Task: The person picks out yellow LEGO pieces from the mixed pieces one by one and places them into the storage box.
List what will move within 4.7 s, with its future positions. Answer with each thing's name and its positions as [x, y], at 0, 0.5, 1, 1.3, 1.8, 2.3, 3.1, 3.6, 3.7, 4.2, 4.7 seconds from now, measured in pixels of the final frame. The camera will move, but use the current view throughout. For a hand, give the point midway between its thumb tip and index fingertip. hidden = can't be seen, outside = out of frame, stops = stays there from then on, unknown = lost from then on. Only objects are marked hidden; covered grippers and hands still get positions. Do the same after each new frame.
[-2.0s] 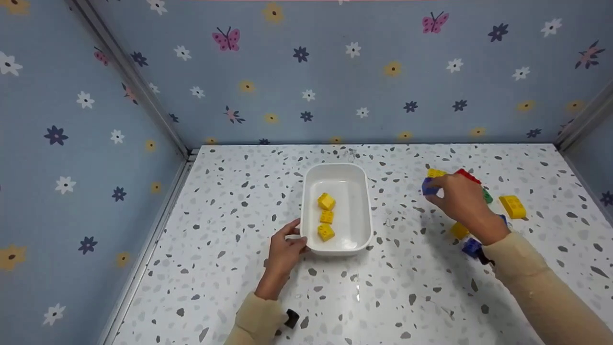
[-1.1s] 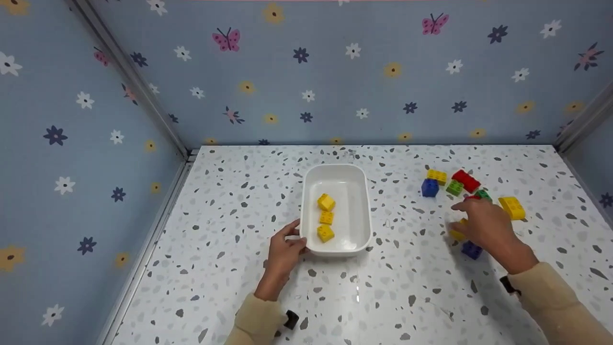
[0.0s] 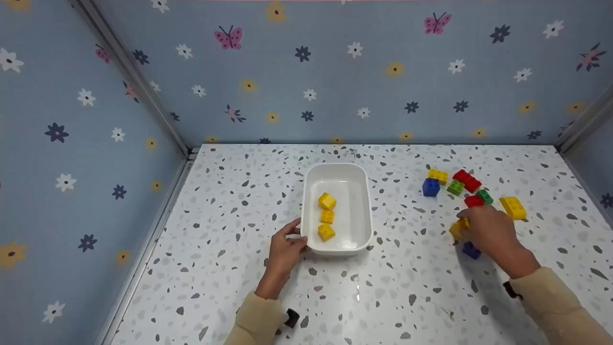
small square yellow LEGO brick: [459, 228] [449, 215] [429, 200] [419, 194] [401, 187] [381, 183] [356, 186] [349, 184] [348, 184] [341, 189] [338, 188]
right hand: [450, 221] [440, 208] [421, 193] [412, 188] [394, 180] [372, 177] [348, 178] [342, 175] [341, 175] [333, 176] [331, 177]

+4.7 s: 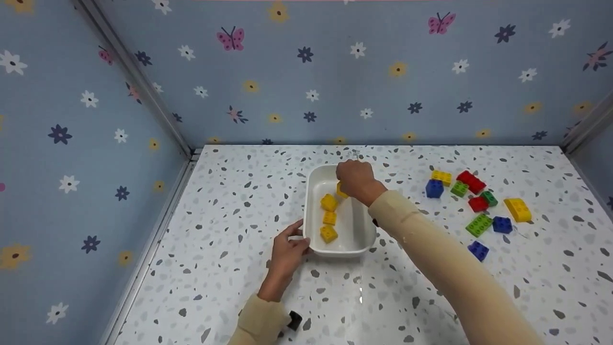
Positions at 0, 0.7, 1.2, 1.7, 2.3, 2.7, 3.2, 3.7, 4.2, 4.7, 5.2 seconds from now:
right hand: [334, 178] [332, 180] [333, 182] [333, 175] [366, 169] [389, 170] [421, 172] [437, 175] stops

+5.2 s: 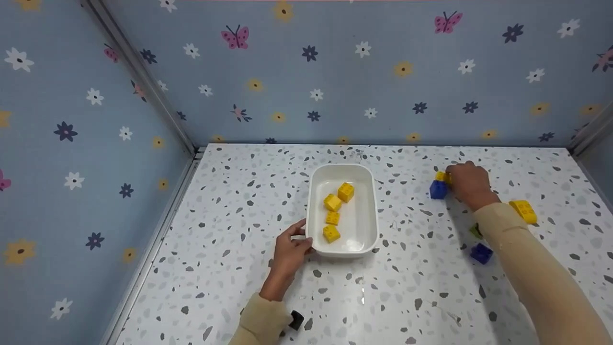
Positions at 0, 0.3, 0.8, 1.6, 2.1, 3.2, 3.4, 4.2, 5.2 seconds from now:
rectangular yellow LEGO brick: [443, 177] [443, 178] [449, 170] [417, 165] [388, 171] [353, 197] [351, 199] [344, 206] [342, 209]
right hand: [443, 174] [444, 174] [448, 165] [414, 161] [386, 166] [352, 189] [350, 190] [344, 195] [343, 201]

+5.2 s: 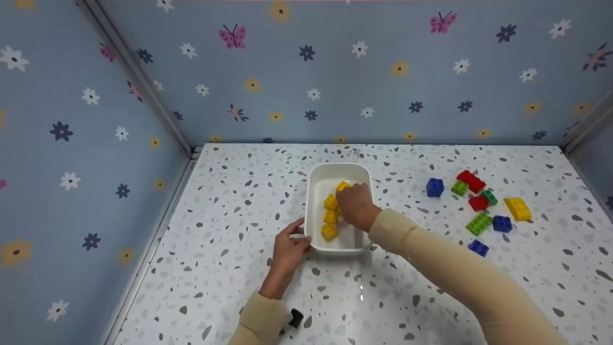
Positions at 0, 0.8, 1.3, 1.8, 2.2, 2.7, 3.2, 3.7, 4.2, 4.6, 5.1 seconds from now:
right hand: [340, 199] [346, 189] [360, 182] [378, 181] [395, 184] [431, 189] [463, 193] [484, 196] [504, 199] [512, 201] [515, 203]

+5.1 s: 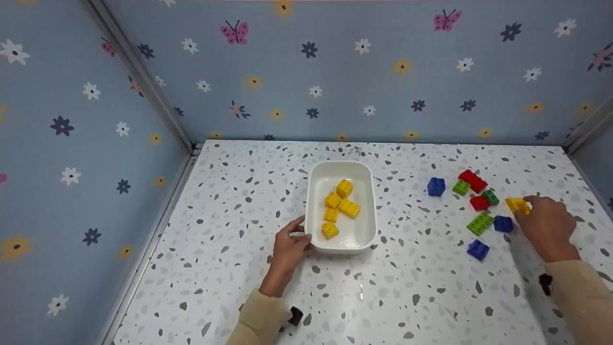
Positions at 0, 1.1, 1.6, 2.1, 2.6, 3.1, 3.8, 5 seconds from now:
large long yellow LEGO brick: [518, 206] [519, 205] [511, 198] [499, 194] [477, 191] [452, 191] [420, 189] [376, 191]
right hand: [517, 203] [521, 207] [512, 198] [498, 194] [473, 189] [448, 191] [415, 188] [372, 190]

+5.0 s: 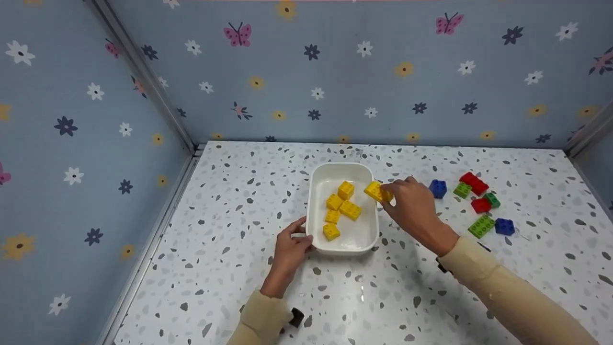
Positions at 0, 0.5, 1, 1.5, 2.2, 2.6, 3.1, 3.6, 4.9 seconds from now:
large long yellow LEGO brick: [377, 193] [364, 198] [357, 203] [351, 212] [342, 219] [341, 222] [339, 223] [340, 224] [348, 227]
right hand: [374, 192] [360, 197] [354, 201] [347, 207] [345, 213] [344, 216] [342, 218] [342, 219] [376, 195]

